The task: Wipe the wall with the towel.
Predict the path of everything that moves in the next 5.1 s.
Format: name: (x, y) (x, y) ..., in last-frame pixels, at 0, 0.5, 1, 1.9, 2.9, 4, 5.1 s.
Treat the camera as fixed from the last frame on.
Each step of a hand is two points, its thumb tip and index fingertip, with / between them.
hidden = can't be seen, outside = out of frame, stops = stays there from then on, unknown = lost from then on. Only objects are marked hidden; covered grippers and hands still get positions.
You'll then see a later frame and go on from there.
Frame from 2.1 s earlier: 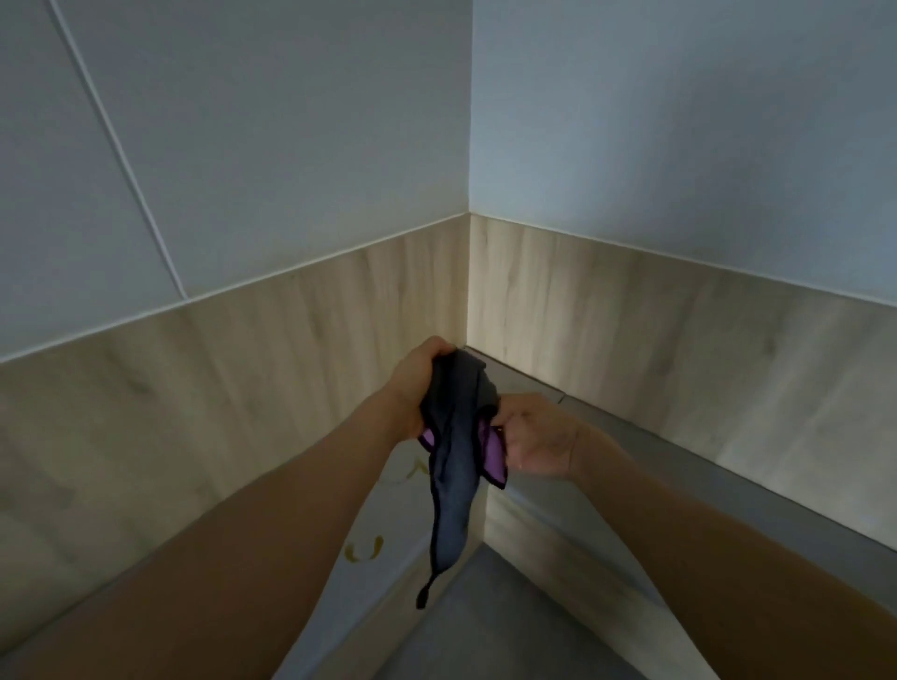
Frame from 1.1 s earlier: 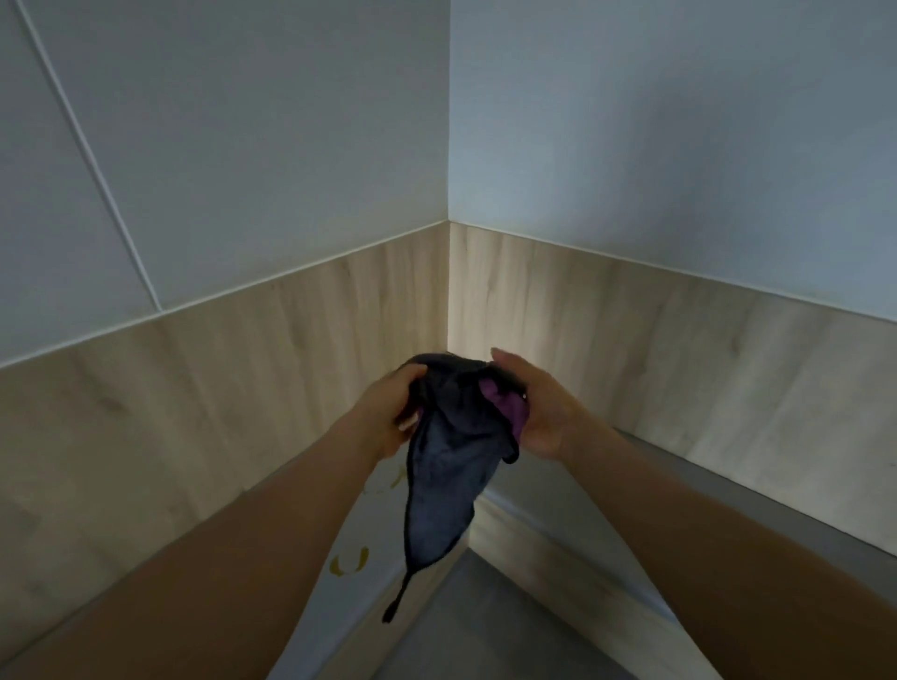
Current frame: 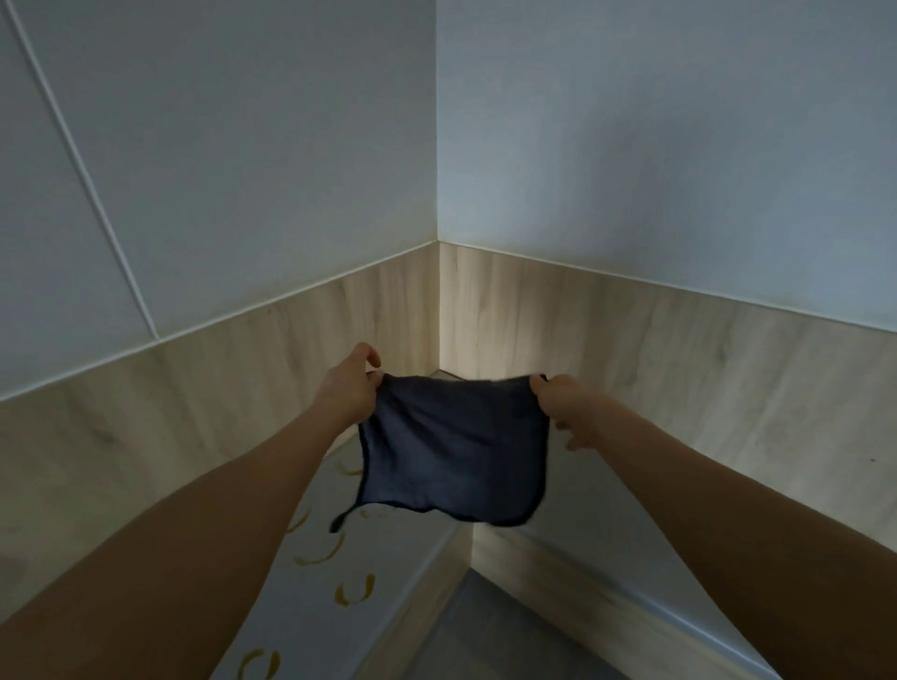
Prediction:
dark gray and purple towel: (455, 444) (434, 450) (472, 421) (485, 357) (436, 291) (431, 277) (426, 253)
left hand: (377, 366)/(373, 368) (357, 368)/(362, 377) (414, 411)/(411, 400) (447, 318)/(452, 333) (430, 276)/(435, 280) (424, 276)/(423, 280) (382, 268)/(396, 266)
right hand: (535, 375)/(536, 396) (517, 395)/(503, 380) (546, 410)/(548, 405) (494, 314)/(487, 317) (453, 294)/(443, 295) (437, 271)/(447, 268) (425, 257)/(432, 255)

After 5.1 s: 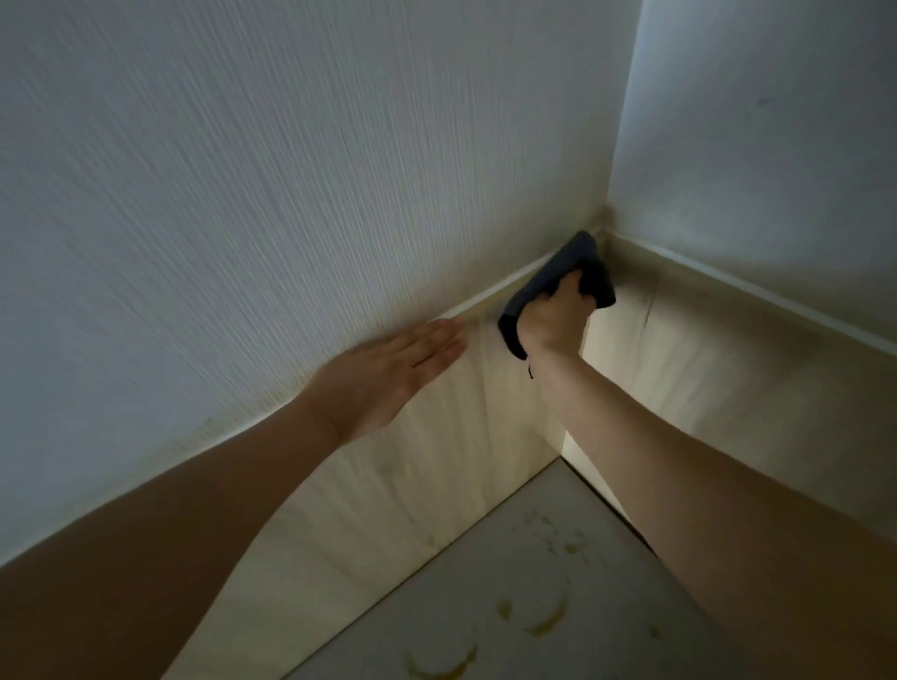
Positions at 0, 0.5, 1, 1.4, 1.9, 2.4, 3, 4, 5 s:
dark gray and purple towel: (558, 272) (558, 280) (558, 287) (577, 299) (573, 288) (528, 317) (469, 349) (309, 405) (558, 254)

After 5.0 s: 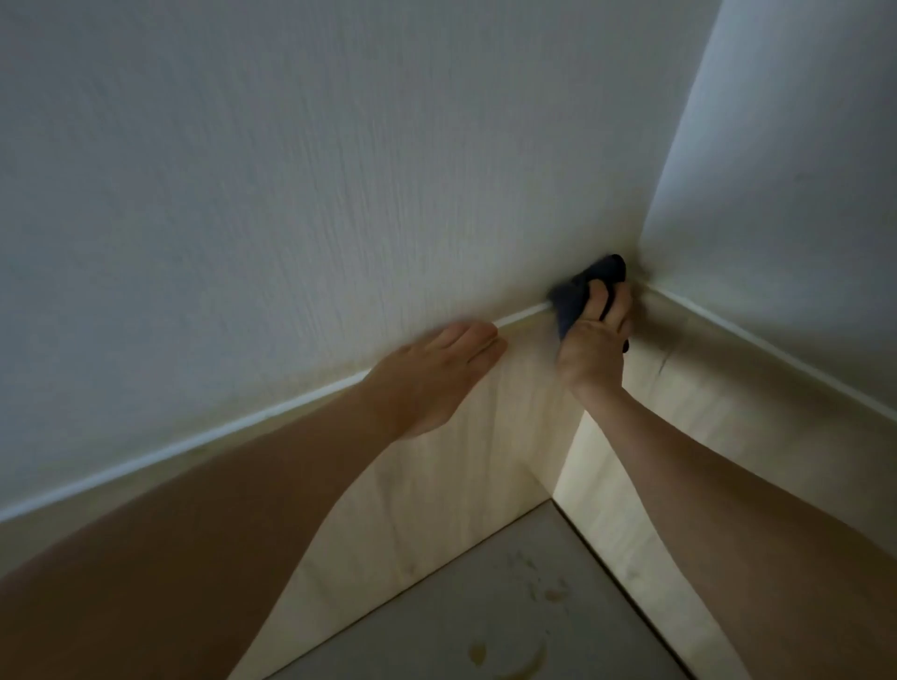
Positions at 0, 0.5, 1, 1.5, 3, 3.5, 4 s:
dark gray and purple towel: (583, 292) (587, 317) (593, 332) (592, 345) hidden (434, 359) (274, 425)
left hand: (455, 365)/(491, 343) (454, 376)/(500, 338) (458, 377)/(502, 341) (478, 360)/(521, 319) (478, 359)/(522, 324) (257, 466)/(312, 430) (96, 544)/(175, 465)
right hand: (574, 332)/(600, 280) (572, 351)/(595, 309) (598, 324)/(615, 311) (592, 341)/(611, 329) unknown

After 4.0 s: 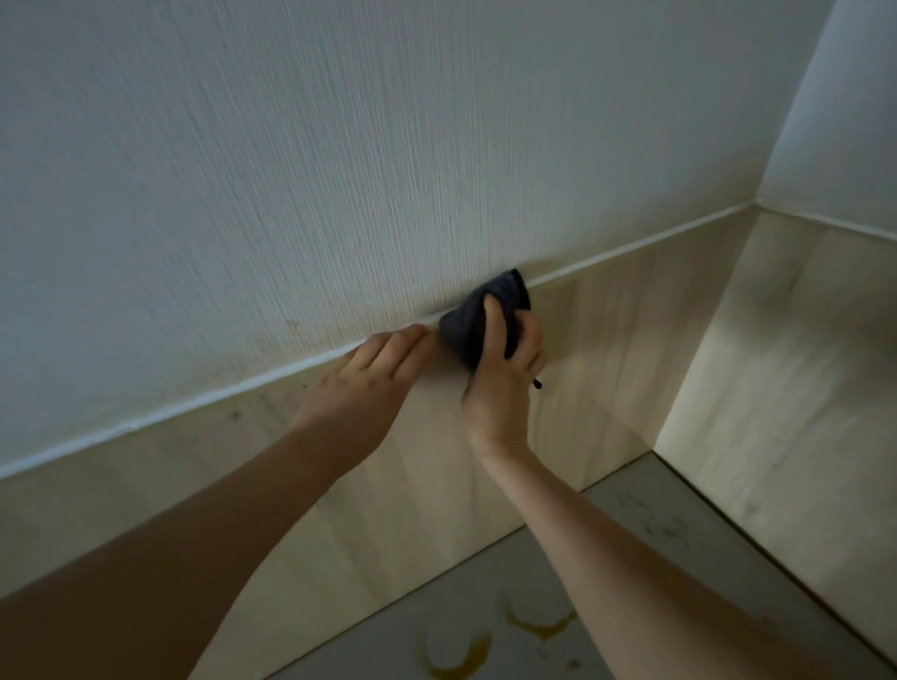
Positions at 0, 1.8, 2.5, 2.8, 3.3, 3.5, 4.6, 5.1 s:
dark gray and purple towel: (482, 315) (690, 325) (676, 368) (674, 339) (662, 360) (667, 389) (620, 372) (595, 373)
left hand: (376, 390)/(419, 339) (631, 385)/(634, 376) (630, 381)/(626, 377) (633, 382)/(629, 372) (625, 390)/(628, 374) (614, 401)/(628, 381) (572, 421)/(579, 403) (528, 447)/(547, 405)
right hand: (478, 363)/(495, 295) (672, 350)/(709, 313) (666, 383)/(695, 355) (668, 357)/(689, 328) (662, 371)/(682, 351) (670, 389)/(685, 377) (610, 397)/(623, 364) (585, 408)/(607, 362)

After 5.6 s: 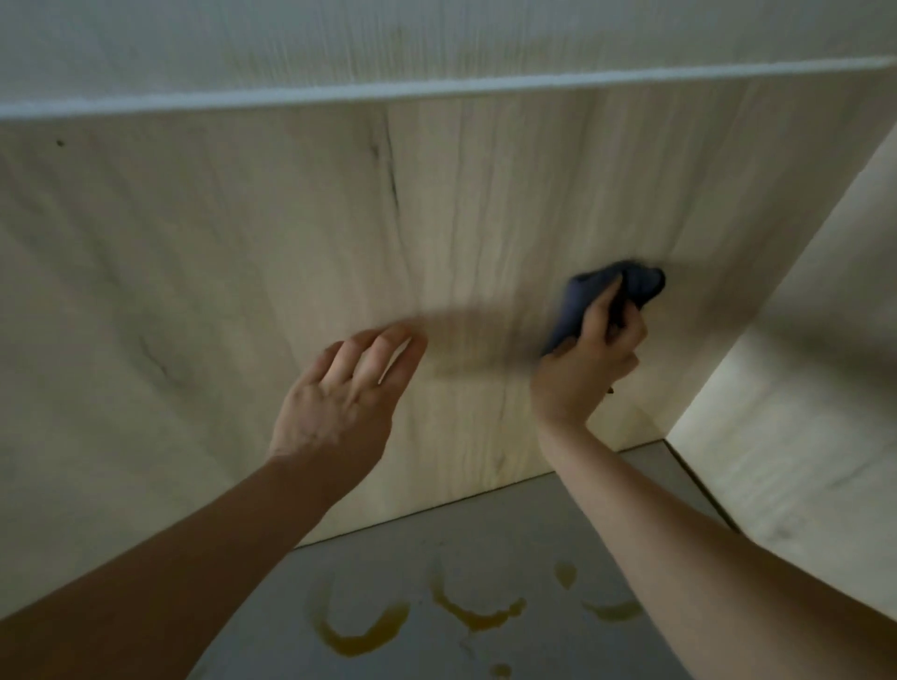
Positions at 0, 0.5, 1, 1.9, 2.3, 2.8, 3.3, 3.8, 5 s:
dark gray and purple towel: (596, 297) (559, 307) (513, 315) (639, 358) (703, 361) (669, 420) (660, 417) (639, 431) hidden
left hand: (368, 410)/(404, 337) (295, 454)/(329, 372) (243, 471)/(280, 388) (487, 458)/(506, 428) (507, 491)/(533, 459) (554, 513)/(552, 489) (544, 514)/(546, 490) (545, 516)/(549, 490) (547, 518)/(551, 496)
right hand: (575, 343)/(618, 281) (548, 345)/(581, 290) (504, 355)/(540, 298) (629, 387)/(664, 341) (692, 383)/(734, 341) (660, 429)/(699, 404) (657, 427)/(690, 407) (645, 437)/(660, 432) unknown

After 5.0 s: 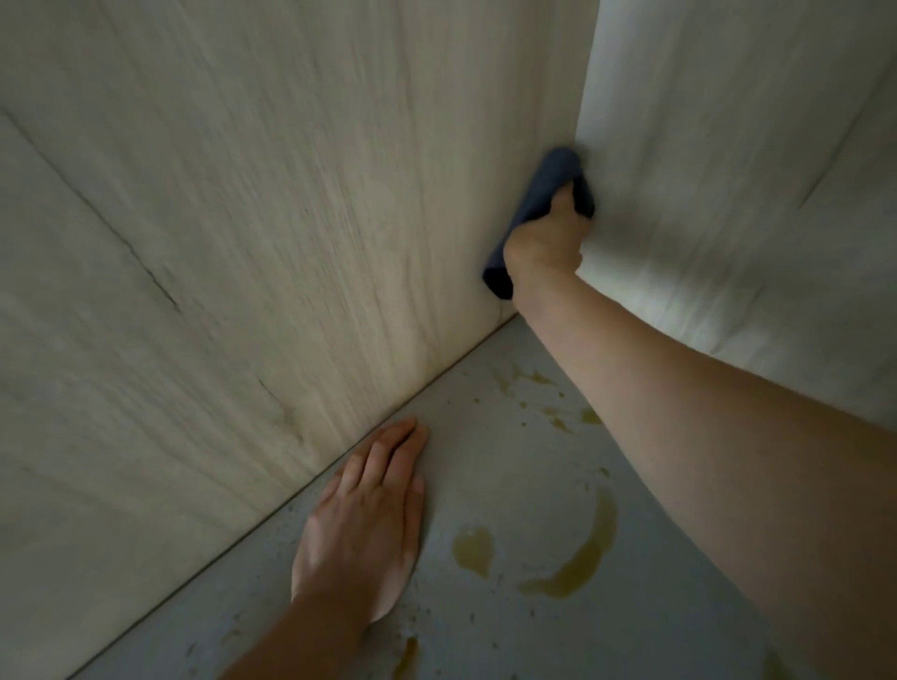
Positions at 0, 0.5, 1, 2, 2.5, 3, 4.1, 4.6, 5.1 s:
dark gray and purple towel: hidden (529, 183) (545, 193) (502, 278) (432, 328) (386, 357) (341, 205) (224, 225) outside
left hand: (420, 473)/(421, 435) (421, 476)/(425, 417) (419, 472)/(420, 434) (423, 464)/(428, 407) (428, 456)/(428, 407) (299, 475)/(341, 439) (207, 454)/(246, 382) (123, 455)/(164, 371) outside

